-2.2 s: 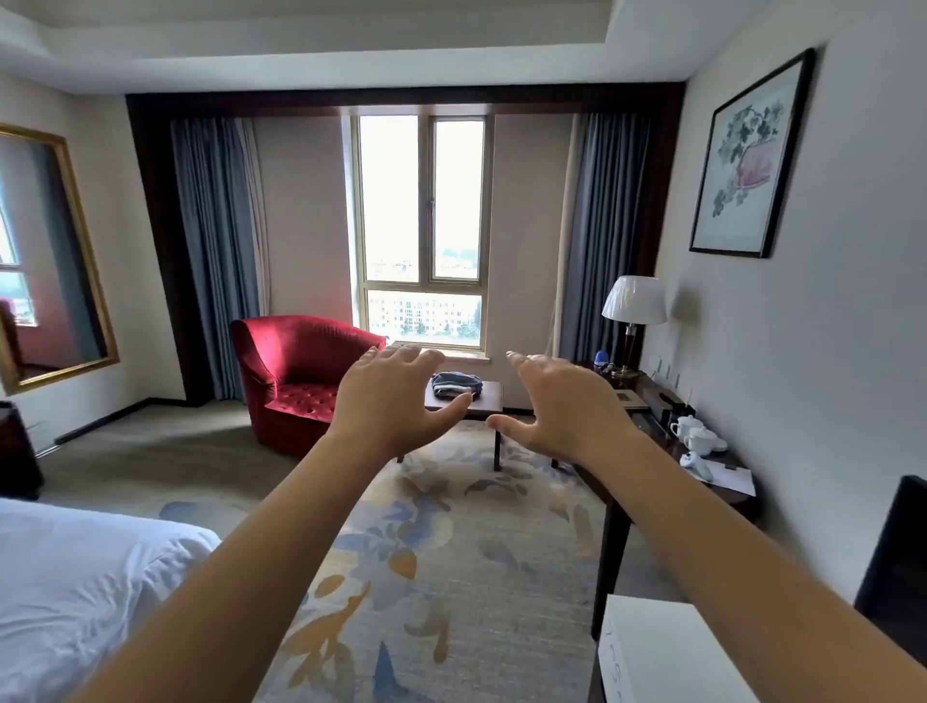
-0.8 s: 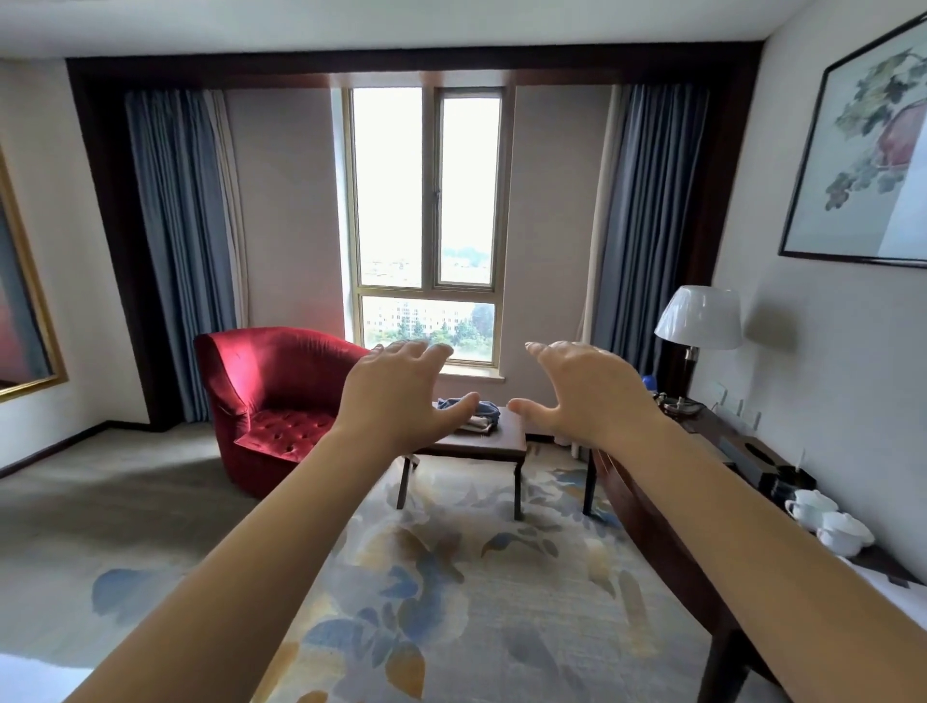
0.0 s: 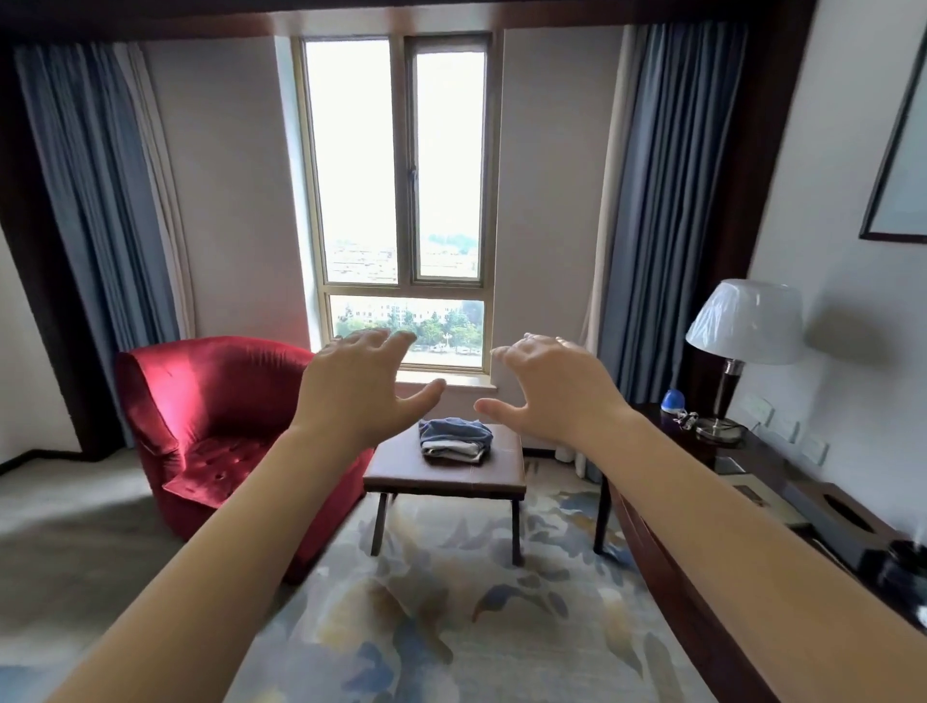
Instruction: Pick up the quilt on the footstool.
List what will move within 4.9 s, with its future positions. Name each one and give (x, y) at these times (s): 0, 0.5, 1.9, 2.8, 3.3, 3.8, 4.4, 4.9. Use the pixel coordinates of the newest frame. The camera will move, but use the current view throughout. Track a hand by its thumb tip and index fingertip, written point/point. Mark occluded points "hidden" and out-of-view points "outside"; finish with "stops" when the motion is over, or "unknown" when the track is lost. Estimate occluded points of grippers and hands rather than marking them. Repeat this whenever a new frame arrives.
left hand: (444, 379)/(415, 336) (427, 314)/(411, 295) (449, 269)/(438, 263) (458, 274)/(448, 270) (456, 340)/(449, 341) (452, 407)/(446, 409) (449, 435)/(450, 422) (450, 440)/(448, 432)
right hand: (473, 402)/(495, 351) (448, 327)/(467, 304) (463, 277)/(471, 268) (466, 281)/(471, 273) (464, 344)/(469, 340) (457, 411)/(462, 410) (463, 438)/(460, 423) (463, 442)/(457, 434)

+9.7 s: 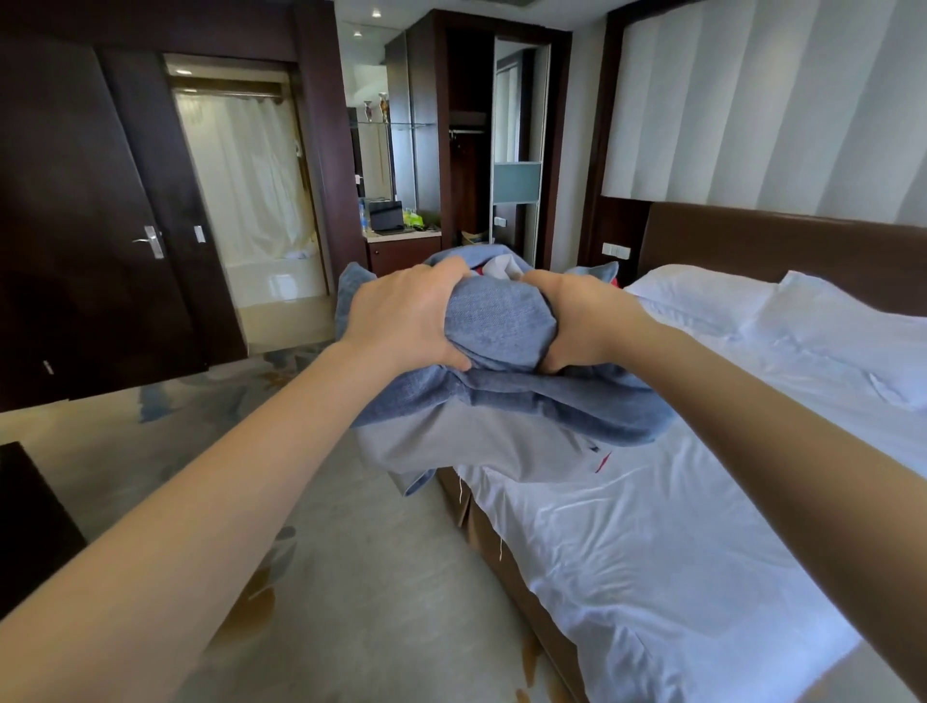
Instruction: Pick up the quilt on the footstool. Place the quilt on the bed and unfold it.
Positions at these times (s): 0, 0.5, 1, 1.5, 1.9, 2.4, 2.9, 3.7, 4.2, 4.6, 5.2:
blue, gray and red quilt: (498, 368) (482, 268) (486, 245) (522, 247) (538, 237) (531, 228) (534, 246) (531, 330) (526, 372) (529, 390) (531, 391)
left hand: (479, 368)/(468, 285) (469, 265)/(462, 215) (475, 242)/(477, 209) (513, 242)/(519, 217) (531, 235)/(538, 211) (525, 225)/(535, 204) (527, 242)/(537, 225) (527, 326)/(536, 318) (524, 367)/(530, 362) (528, 386)/(533, 380) (526, 390)/(538, 381)
right hand: (533, 370)/(512, 301) (503, 269)/(490, 229) (500, 247)/(495, 214) (534, 248)/(534, 226) (548, 239)/(550, 219) (538, 231)/(545, 213) (543, 249)/(548, 234) (537, 334)/(549, 324) (531, 377)/(544, 368) (535, 395)/(547, 386) (534, 397)/(550, 382)

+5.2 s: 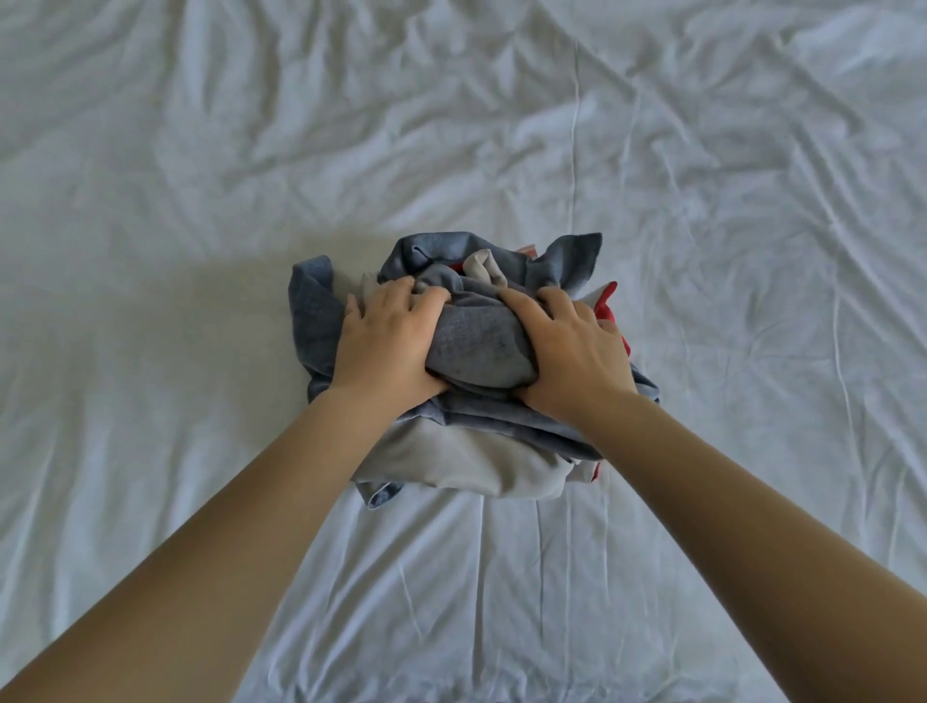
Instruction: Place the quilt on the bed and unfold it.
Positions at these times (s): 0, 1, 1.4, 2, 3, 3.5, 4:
blue, gray and red quilt: (475, 370) (460, 368) (480, 377) (514, 361) (579, 379) (587, 379) (569, 383)
left hand: (449, 374)/(441, 300) (401, 426)/(429, 393) (494, 326)/(516, 306) (612, 335)/(626, 337) (618, 295)/(624, 299) (810, 364)/(801, 364) (702, 338)/(698, 303)
right hand: (510, 383)/(503, 283) (486, 478)/(505, 452) (572, 347)/(576, 318) (736, 348)/(719, 355) (688, 318)/(663, 320) (848, 402)/(817, 392) (745, 341)/(725, 315)

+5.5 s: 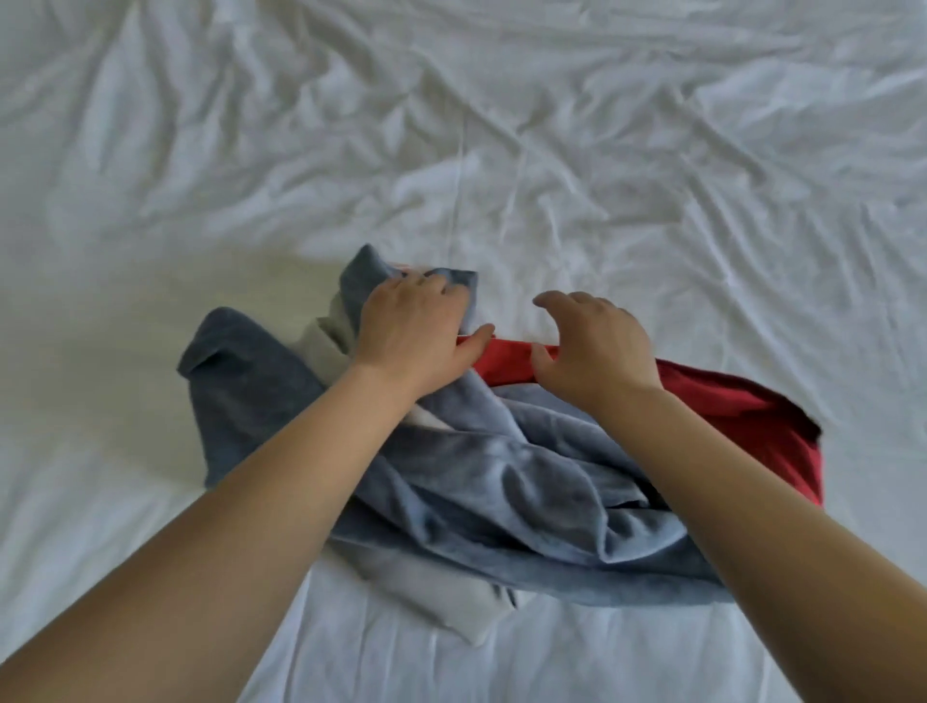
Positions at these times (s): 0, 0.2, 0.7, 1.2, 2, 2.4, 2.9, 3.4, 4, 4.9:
blue, gray and red quilt: (495, 457) (455, 454) (373, 457) (302, 396) (334, 410) (356, 453) (365, 452) (326, 479) (288, 509) (426, 402)
left hand: (490, 321)/(454, 304) (411, 332)/(385, 303) (284, 377)/(247, 383) (144, 340)/(142, 356) (179, 470)/(180, 476) (95, 587)/(111, 598) (185, 649)/(194, 650) (196, 643)/(183, 614) (221, 394)/(244, 332) (652, 250)/(652, 246)
right hand: (535, 337)/(535, 293) (425, 324)/(439, 297) (349, 328)/(345, 322) (199, 295)/(203, 272) (373, 497)/(361, 492) (280, 696)/(261, 700) (349, 693)/(329, 675) (202, 673)/(268, 650) (268, 423)/(284, 339) (758, 306)/(743, 314)

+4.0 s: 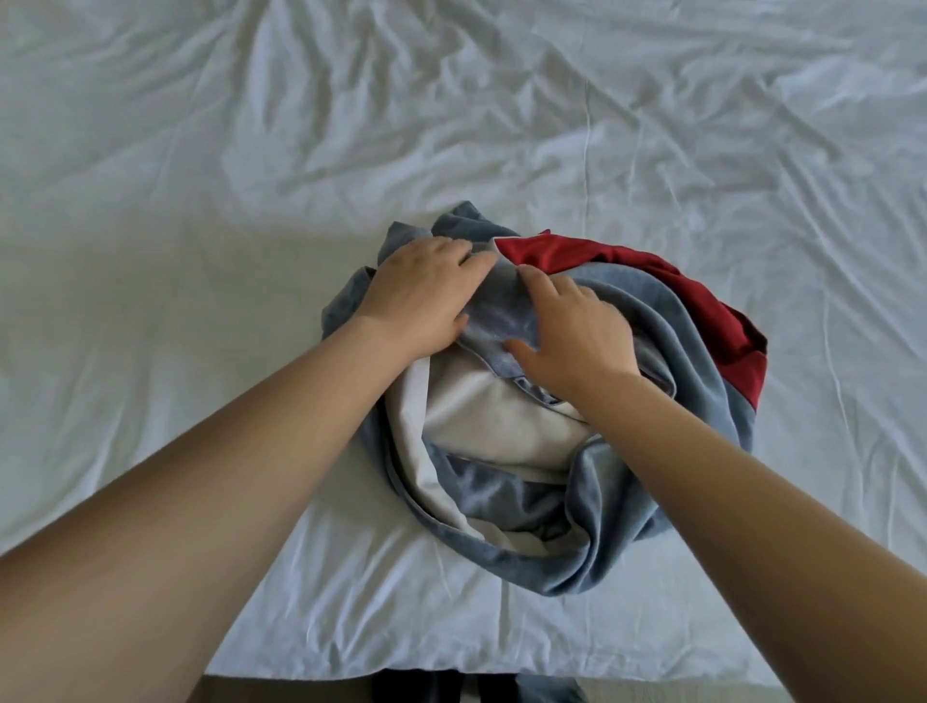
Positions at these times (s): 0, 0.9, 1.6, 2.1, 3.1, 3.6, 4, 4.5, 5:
blue, gray and red quilt: (539, 403) (646, 315) (662, 317) (634, 345) (493, 352) (308, 349) (334, 373) (416, 386) (497, 333)
left hand: (465, 310)/(486, 255) (842, 186)/(832, 185) (805, 230)/(833, 223) (516, 260)/(512, 215) (339, 249)/(345, 246) (126, 266)/(120, 243) (166, 289)/(174, 259) (183, 296)/(204, 289) (355, 242)/(372, 235)
right hand: (508, 335)/(524, 261) (909, 237)/(894, 245) outside/(909, 210) (603, 257)/(579, 231) (410, 210)/(396, 209) (131, 176)/(149, 201) (243, 286)/(241, 264) (303, 284)/(306, 285) (459, 253)/(451, 245)

